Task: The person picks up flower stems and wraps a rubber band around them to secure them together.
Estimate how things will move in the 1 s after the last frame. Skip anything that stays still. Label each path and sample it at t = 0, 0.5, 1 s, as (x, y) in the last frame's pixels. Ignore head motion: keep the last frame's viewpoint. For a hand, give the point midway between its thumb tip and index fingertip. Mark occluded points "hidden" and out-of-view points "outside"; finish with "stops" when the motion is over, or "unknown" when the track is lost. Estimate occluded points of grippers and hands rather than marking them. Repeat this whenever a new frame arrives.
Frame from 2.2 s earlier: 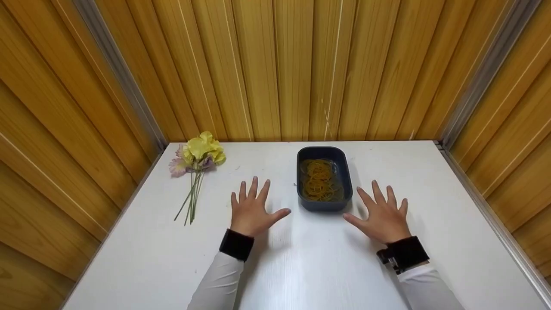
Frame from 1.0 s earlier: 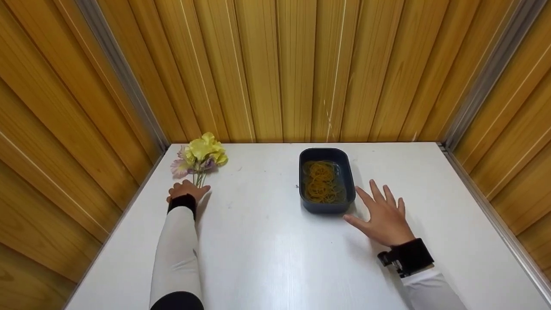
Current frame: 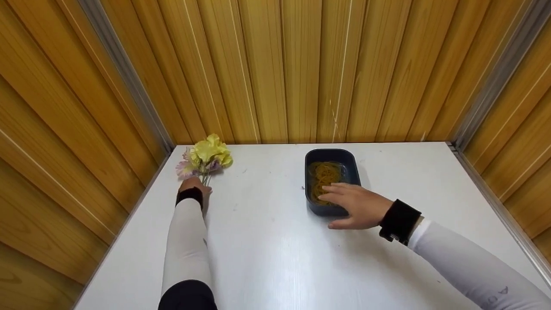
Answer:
bunch of yellow and purple flowers: (204, 171) (203, 173) (222, 145)
left hand: (211, 188) (218, 153) (234, 169)
right hand: (329, 215) (327, 214) (311, 204)

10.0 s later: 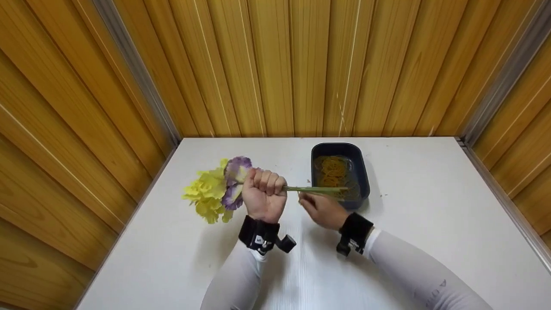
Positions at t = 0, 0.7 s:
bunch of yellow and purple flowers: (241, 187) (245, 176)
yellow rubber band: (299, 192) (309, 187)
right hand: (305, 204) (341, 177)

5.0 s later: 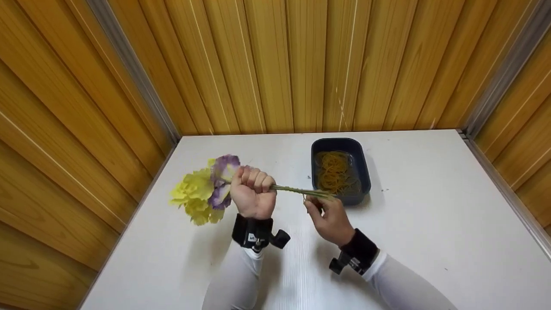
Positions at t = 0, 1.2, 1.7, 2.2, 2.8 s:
bunch of yellow and purple flowers: (230, 185) (233, 174) (212, 195) (220, 183) (228, 171)
yellow rubber band: (298, 192) (294, 206) (293, 196) (293, 197) (292, 206)
left hand: (249, 177) (251, 174) (231, 184) (244, 177) (250, 173)

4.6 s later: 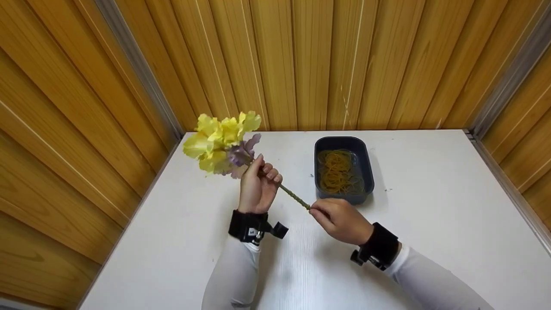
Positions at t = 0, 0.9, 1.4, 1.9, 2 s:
bunch of yellow and purple flowers: (246, 159) (254, 158) (256, 159) (254, 147) (250, 143)
yellow rubber band: (298, 199) (296, 209) (297, 211) (289, 204) (280, 203)
left hand: (266, 164) (277, 168) (277, 168) (275, 163) (270, 161)
right hand: (315, 216) (310, 221) (312, 226) (317, 218) (326, 206)

